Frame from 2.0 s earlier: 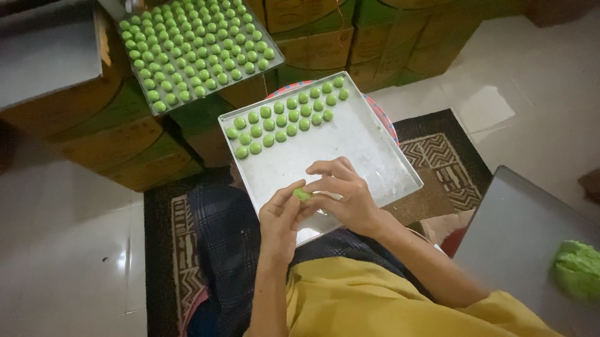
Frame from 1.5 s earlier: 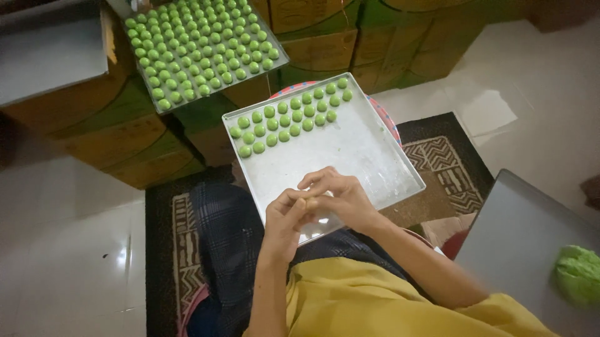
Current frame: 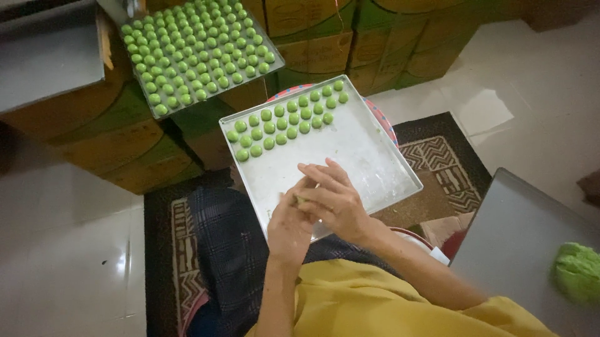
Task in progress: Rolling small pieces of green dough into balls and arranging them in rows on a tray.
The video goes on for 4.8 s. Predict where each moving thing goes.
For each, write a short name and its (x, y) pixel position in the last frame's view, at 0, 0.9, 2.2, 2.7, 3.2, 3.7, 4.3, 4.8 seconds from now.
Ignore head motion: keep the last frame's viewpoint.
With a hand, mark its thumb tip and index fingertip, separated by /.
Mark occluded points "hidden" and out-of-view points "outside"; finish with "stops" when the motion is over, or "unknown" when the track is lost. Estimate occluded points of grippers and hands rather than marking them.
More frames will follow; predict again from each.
small green dough ball: (299, 198) (280, 216) (286, 217) (307, 198) (306, 199) (312, 190) (343, 110) (340, 110)
left hand: (278, 194)/(303, 175) (235, 182)/(277, 152) (247, 189)/(280, 162) (294, 191)/(317, 184) (287, 189)/(316, 201) (286, 188)/(323, 186) (271, 192)/(281, 178) (272, 192)/(282, 179)
right hand: (299, 205)/(298, 193) (318, 238)/(280, 224) (301, 227)/(281, 211) (297, 216)/(299, 180) (300, 223)/(296, 189) (302, 206)/(304, 182) (344, 120)/(342, 100) (346, 116)/(338, 104)

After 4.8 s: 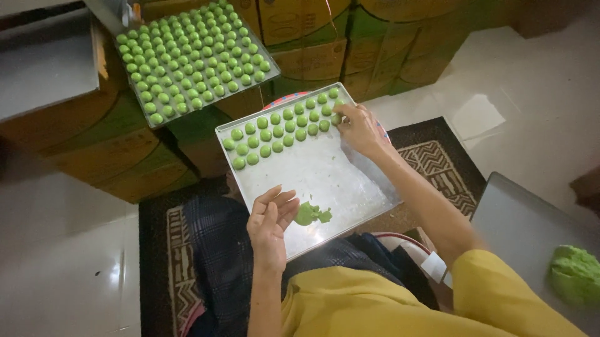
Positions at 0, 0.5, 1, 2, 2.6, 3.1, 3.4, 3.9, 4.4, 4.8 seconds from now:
small green dough ball: (307, 213) (307, 213) (302, 216) (301, 209) (300, 211) (301, 214) (301, 210) (308, 212) (287, 209) (286, 210)
left hand: (268, 202)/(278, 188) (272, 201)/(276, 187) (298, 208)/(289, 189) (292, 209)/(289, 202) (291, 208)/(292, 202) (294, 212)/(299, 206) (298, 211)/(303, 201) (301, 213)/(309, 213) (275, 206)/(286, 202) (276, 204)/(286, 199)
right hand: (342, 125)/(333, 112) (323, 169)/(317, 177) (310, 208)/(304, 205) (308, 206)/(308, 194) (298, 227)/(293, 200) (300, 227)/(291, 206) (299, 227)/(293, 198) (300, 221)/(298, 213) (312, 205)/(303, 205) (300, 220)/(293, 196)

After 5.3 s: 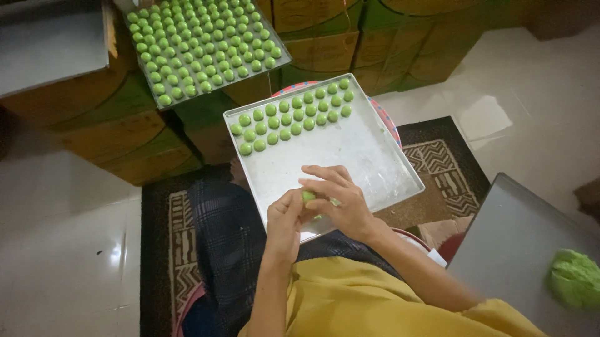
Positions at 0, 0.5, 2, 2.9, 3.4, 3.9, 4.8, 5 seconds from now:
small green dough ball: (308, 196) hidden (295, 188) (293, 188) (297, 187) (308, 195) hidden hidden
left hand: (297, 194)/(313, 192) (265, 187)/(304, 165) (297, 189)/(297, 173) (289, 187)/(291, 175) (293, 188)/(295, 176) (300, 194)/(310, 180) (260, 180)/(293, 155) (253, 182)/(287, 154)
right hand: (304, 204)/(301, 184) (312, 252)/(281, 210) (334, 208)/(331, 193) (321, 193)/(314, 190) (329, 192)/(322, 184) (309, 201)/(306, 186) (312, 267)/(281, 224) (312, 242)/(294, 194)

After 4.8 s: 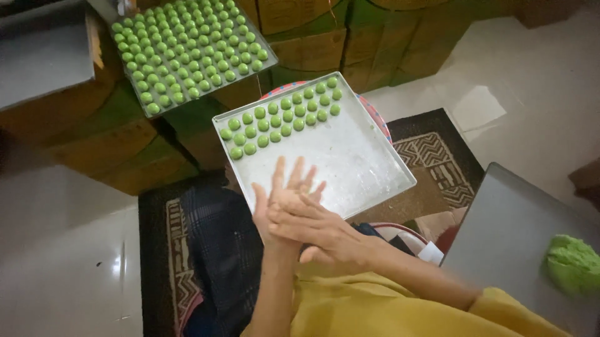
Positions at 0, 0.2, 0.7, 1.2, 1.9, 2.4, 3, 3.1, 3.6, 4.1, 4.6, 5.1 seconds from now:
small green dough ball: hidden hidden hidden (288, 218) (303, 199) (309, 197) (296, 210) (294, 212) (283, 223) (304, 197) (359, 112) (347, 97)
left hand: (249, 185)/(282, 158) (242, 187)/(275, 157) (253, 186)/(290, 157) (239, 188)/(270, 158) (277, 188)/(303, 166) (294, 193)/(322, 198) (256, 192)/(281, 166) (248, 194)/(282, 166) (245, 191)/(276, 165) (289, 191)/(312, 188) (267, 194)/(282, 173) (261, 195)/(272, 178)
right hand: (303, 269)/(271, 228) (302, 244)/(283, 197) (303, 261)/(277, 222) (322, 251)/(286, 225) (299, 215)/(296, 190) (298, 221)/(300, 183) (305, 276)/(274, 230) (303, 256)/(277, 220) (317, 242)/(284, 224) (297, 213)/(297, 179) (352, 123)/(357, 105) (345, 106)/(347, 93)

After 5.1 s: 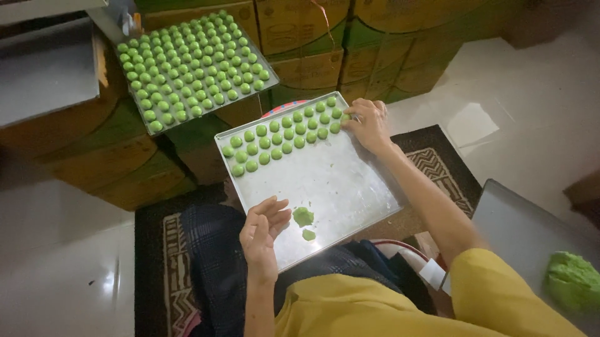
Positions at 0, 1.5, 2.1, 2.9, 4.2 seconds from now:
left hand: (264, 216)/(274, 199) (301, 218)/(298, 208) (293, 215)/(295, 205) (305, 219)/(305, 202) (304, 220)/(308, 214)
right hand: (344, 126)/(345, 113) (305, 226)/(295, 212) (312, 211)/(308, 200) (306, 213)/(300, 207) (316, 206)/(311, 209)

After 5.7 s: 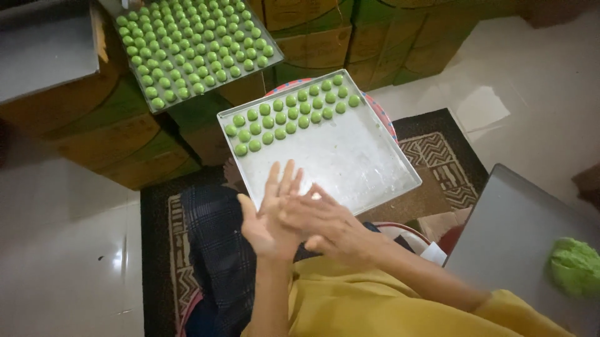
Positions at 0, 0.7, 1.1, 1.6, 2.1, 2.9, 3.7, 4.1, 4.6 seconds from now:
small green dough ball: hidden (286, 221) (285, 222) (284, 224) (297, 202) (294, 198) (246, 163) stops
left hand: (234, 195)/(276, 163) (229, 197)/(266, 162) (234, 194)/(268, 162) (231, 195)/(263, 166) (271, 195)/(291, 173) (281, 186)/(305, 201) (258, 198)/(283, 192) (257, 199)/(282, 191) (254, 197)/(270, 181)
right hand: (309, 254)/(279, 219) (309, 251)/(284, 222) (306, 266)/(272, 239) (312, 247)/(283, 222) (290, 219)/(289, 195) (287, 228)/(283, 182) (251, 173)/(241, 159) (246, 174)/(233, 161) (306, 213)/(299, 197)

